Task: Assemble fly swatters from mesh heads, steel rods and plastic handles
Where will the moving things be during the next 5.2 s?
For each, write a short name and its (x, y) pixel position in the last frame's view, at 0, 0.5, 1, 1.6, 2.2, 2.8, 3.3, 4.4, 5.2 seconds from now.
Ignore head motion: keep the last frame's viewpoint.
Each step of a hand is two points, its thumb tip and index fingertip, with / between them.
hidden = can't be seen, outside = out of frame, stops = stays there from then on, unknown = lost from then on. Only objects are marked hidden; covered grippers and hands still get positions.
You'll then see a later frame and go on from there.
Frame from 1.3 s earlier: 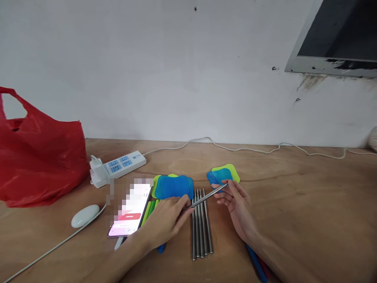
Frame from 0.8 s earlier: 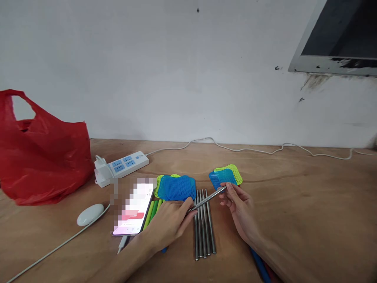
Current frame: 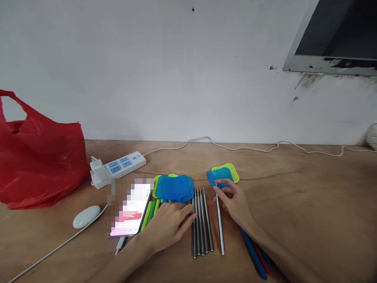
steel rod: (220, 221) (211, 219) stops
blue mesh swatter head: (219, 177) (219, 177) (218, 180) (227, 163) (242, 173) (244, 173) (251, 166) (235, 181) (235, 179)
steel rod: hidden hidden (238, 220) (227, 196) (206, 203) (209, 201) (212, 196) (206, 206) (205, 206)
blue plastic handle: (253, 254) (253, 254) (253, 253) (231, 242) hidden hidden hidden (161, 270) (163, 267)
left hand: (194, 215)/(188, 222) (193, 214)/(188, 222) (193, 214)/(188, 223) (195, 213)/(188, 225) (203, 210)/(199, 220) (207, 209)/(197, 225) (205, 210)/(198, 226) (208, 209)/(203, 227) (205, 207)/(200, 227)
right hand: (214, 186)/(215, 184) (222, 190)/(223, 193) (228, 197)/(232, 201) (223, 179)/(225, 188) (217, 192)/(214, 194) (219, 187)/(216, 191) (226, 179)/(226, 182) (214, 194)/(216, 198) (214, 192)/(216, 194)

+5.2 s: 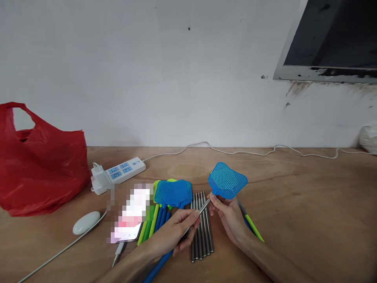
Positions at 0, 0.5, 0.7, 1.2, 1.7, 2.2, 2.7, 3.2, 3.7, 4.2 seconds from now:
blue mesh swatter head: (227, 181) (237, 172) (238, 171) (237, 181) (240, 176) (248, 167) (240, 172) (218, 169) (198, 179) (184, 196)
steel rod: (203, 208) (203, 210) (202, 206) (203, 206) (209, 203) (216, 196) (214, 209) (236, 223) (236, 231) (237, 240)
blue plastic handle: (161, 264) (179, 236) (176, 232) (181, 221) (196, 213) (175, 208) (170, 240) (169, 244) (174, 232) (174, 232)
left hand: (202, 210)/(198, 230) (196, 230)/(191, 247) (183, 231)/(183, 242) (189, 222)/(191, 233) (201, 215)/(198, 223) (185, 207)/(182, 209) (176, 215)/(175, 215) (174, 215)/(177, 220) (182, 205)/(180, 209) (174, 198)/(175, 182)
right hand: (210, 195)/(213, 197) (227, 177)/(221, 183) (230, 173)/(223, 181) (224, 186)/(213, 193) (213, 194)/(208, 202) (228, 175)/(226, 185) (222, 182)/(221, 194) (224, 186)/(220, 197) (213, 197)/(220, 214) (208, 212)/(219, 230)

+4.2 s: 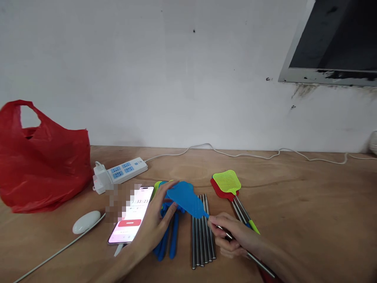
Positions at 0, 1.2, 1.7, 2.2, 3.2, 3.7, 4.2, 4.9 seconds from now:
blue mesh swatter head: (186, 198) (187, 198) (179, 192) (178, 194) stops
steel rod: (242, 248) (240, 230) (238, 228) (241, 227) (227, 220) (214, 223) stops
lime green plastic handle: (255, 228) (255, 228) (255, 228) (255, 228) (255, 228) (255, 228) (255, 228) (266, 248)
left hand: (176, 200)/(178, 184) (179, 194)/(176, 182) (175, 193)/(176, 193) (172, 199)/(171, 198) (188, 227)/(188, 235) (187, 224)/(185, 233) stops
right hand: (211, 216)/(223, 236) (215, 198)/(205, 201) (215, 197)/(204, 199) (220, 193)/(215, 204) (220, 190)/(219, 191) (220, 197)/(222, 200) (246, 185)/(258, 204) (238, 198)/(243, 202)

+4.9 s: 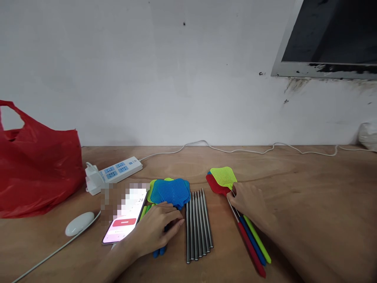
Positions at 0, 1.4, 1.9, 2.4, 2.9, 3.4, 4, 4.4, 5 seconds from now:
lime green mesh swatter head: (224, 177) (235, 176) (237, 181) (248, 181) (255, 176) (254, 179) (244, 185) (240, 176) (227, 160)
steel rod: hidden (203, 198) (202, 210) (207, 208) (208, 208) (211, 203) (209, 201) (211, 200) (243, 214)
lime green plastic handle: (258, 240) (187, 215) (185, 219) (183, 223) (181, 228) (180, 226) (187, 217) (199, 216) (179, 221)
left hand: (182, 220)/(180, 228) (188, 215)/(179, 231) (195, 222)/(187, 238) (192, 225)/(186, 242) (188, 229)/(177, 245) (189, 225)/(183, 241) (196, 216)/(190, 231) (199, 218)/(192, 240) (181, 220)/(183, 214)
right hand: (233, 193)/(237, 197) (216, 189)/(215, 190) (216, 194)/(215, 196) (227, 191)/(226, 191) (233, 189)/(233, 188) (241, 180)/(237, 185) (228, 183)/(219, 195) (226, 186)/(221, 193) (229, 177)/(230, 189)

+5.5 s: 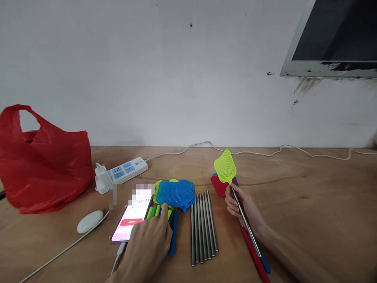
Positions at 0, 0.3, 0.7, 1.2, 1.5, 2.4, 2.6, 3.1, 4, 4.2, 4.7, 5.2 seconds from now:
lime green mesh swatter head: (225, 167) (219, 167) (205, 176) (192, 193) (180, 186) (176, 187) (175, 185) (176, 192) stops
steel rod: (246, 221) (245, 222) (244, 226) (228, 214) (220, 207) (244, 222) (245, 222) (232, 212) (207, 206) (207, 209) (208, 212) (211, 210)
lime green plastic handle: (169, 214) (167, 214) (164, 215) (157, 216) stops
left hand: (162, 222)/(165, 206) (160, 222)/(165, 205) (172, 207)/(171, 194) (183, 191)/(182, 180) (176, 182)/(172, 175) (167, 190)/(175, 188) (178, 198)/(185, 190) (181, 201)/(183, 201) (190, 214)/(188, 220) (190, 216)/(188, 221) (193, 215)/(184, 233) (197, 211)/(182, 226)
right hand: (229, 183)/(229, 194) (227, 186)/(228, 198) (220, 194)/(226, 210) (212, 207)/(224, 225) (215, 204)/(226, 220) (223, 189)/(222, 204) (224, 188)/(223, 201) (235, 181)/(230, 188) (218, 200)/(219, 207) (217, 201)/(223, 218) (220, 200)/(233, 221) (228, 189)/(241, 209)

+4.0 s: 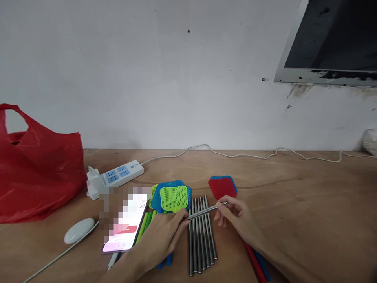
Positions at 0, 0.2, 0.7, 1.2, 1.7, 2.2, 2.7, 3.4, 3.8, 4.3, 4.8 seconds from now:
steel rod: (206, 211) (205, 214) (207, 217) (210, 215) (215, 208) (209, 213) (204, 217) (206, 224) (207, 220) (208, 228) (207, 223)
left hand: (188, 220)/(185, 226) (188, 222)/(186, 227) (191, 221)/(182, 240) (195, 216)/(179, 232) (194, 217)/(181, 235) (193, 224)/(182, 243) (185, 229)/(180, 243) (181, 234)/(172, 256) (178, 232)/(173, 239) (192, 237)/(185, 246) (190, 232)/(185, 240)
right hand: (216, 204)/(217, 211) (216, 205)/(222, 223) (219, 204)/(232, 225) (226, 192)/(240, 213) (238, 183)/(251, 203) (231, 190)/(238, 209) (219, 206)/(221, 211) (230, 212)/(228, 217) (238, 211)/(241, 220) (225, 225)/(228, 240) (226, 214)/(232, 229)

